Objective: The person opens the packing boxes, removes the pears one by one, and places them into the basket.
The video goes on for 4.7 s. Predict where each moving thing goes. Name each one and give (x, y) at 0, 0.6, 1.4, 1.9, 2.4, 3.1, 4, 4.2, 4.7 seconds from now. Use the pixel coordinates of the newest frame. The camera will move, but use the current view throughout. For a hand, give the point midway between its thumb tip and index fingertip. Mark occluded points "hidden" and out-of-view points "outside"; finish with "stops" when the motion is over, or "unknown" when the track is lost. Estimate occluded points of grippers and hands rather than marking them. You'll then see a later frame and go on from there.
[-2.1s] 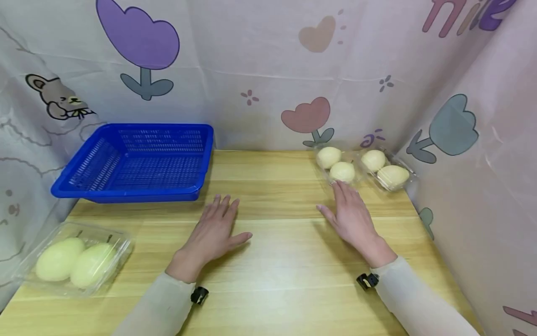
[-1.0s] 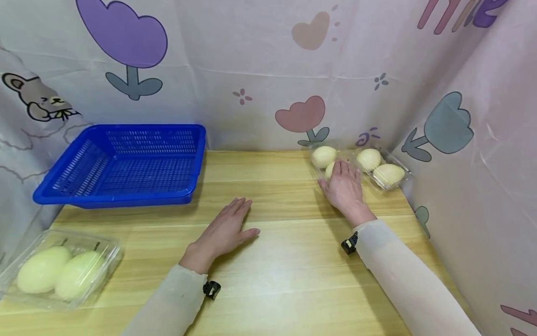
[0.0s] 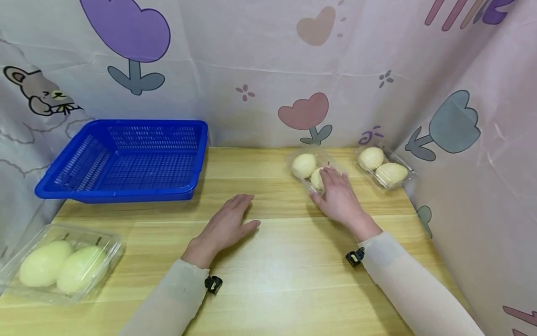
clear plastic clamshell box: (314, 173) (291, 185) (275, 199) (273, 200) (272, 201) (270, 203) stops
pale yellow pear: (304, 166) (279, 181) (262, 201) (260, 202) (259, 203) (257, 205) (255, 204) stops
pale yellow pear: (320, 178) (301, 189) (285, 199) (283, 200) (283, 200) (281, 201) stops
left hand: (250, 210) (255, 197) (258, 203) (255, 205) (253, 208) (248, 214) (240, 213) (232, 214) (242, 237)
right hand: (313, 182) (293, 195) (283, 202) (283, 200) (280, 205) (278, 209) stops

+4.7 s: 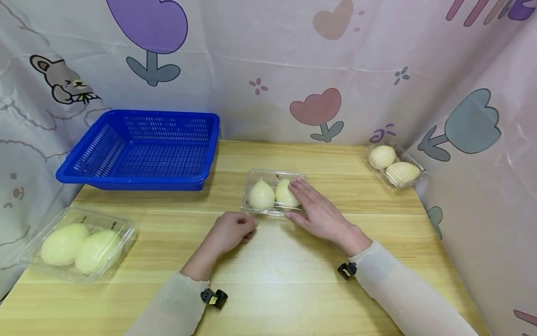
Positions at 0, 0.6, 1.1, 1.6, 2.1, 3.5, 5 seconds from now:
left hand: (250, 228) (267, 214) (273, 212) (275, 211) (275, 211) (276, 210) (281, 213)

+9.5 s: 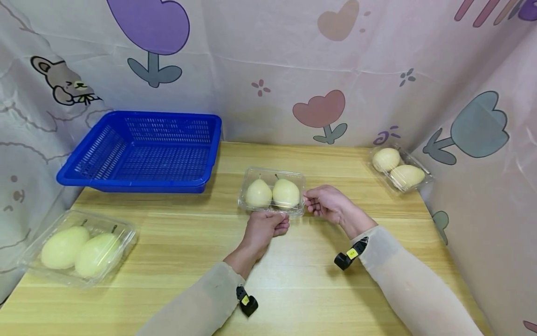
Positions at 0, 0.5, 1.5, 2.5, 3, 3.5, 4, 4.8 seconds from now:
right hand: (299, 198) (300, 199) (301, 191) (302, 182) (309, 174) (312, 170) (313, 162) (310, 167)

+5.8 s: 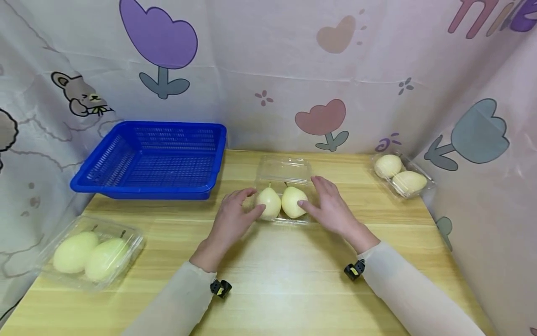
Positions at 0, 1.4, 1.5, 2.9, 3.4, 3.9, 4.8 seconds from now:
pale yellow pear: (268, 203) (268, 203) (268, 203) (270, 206) (270, 205) (270, 198) (247, 171)
left hand: (254, 199) (260, 193) (264, 194) (268, 204) (267, 207) (267, 200) (244, 176)

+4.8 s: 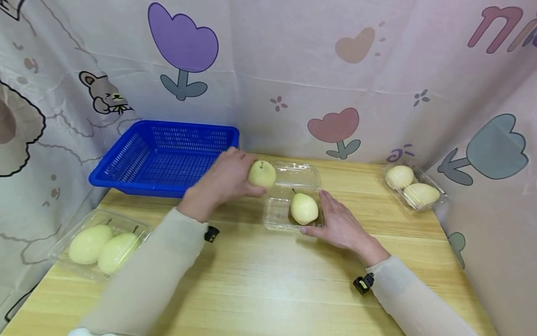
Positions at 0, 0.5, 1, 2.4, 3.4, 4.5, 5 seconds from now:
pale yellow pear: (262, 175) (202, 153) (208, 170) (211, 178) hidden (210, 179) (210, 179)
left hand: (256, 179) (197, 155) (200, 170) (203, 177) (225, 160) (290, 208) (295, 211)

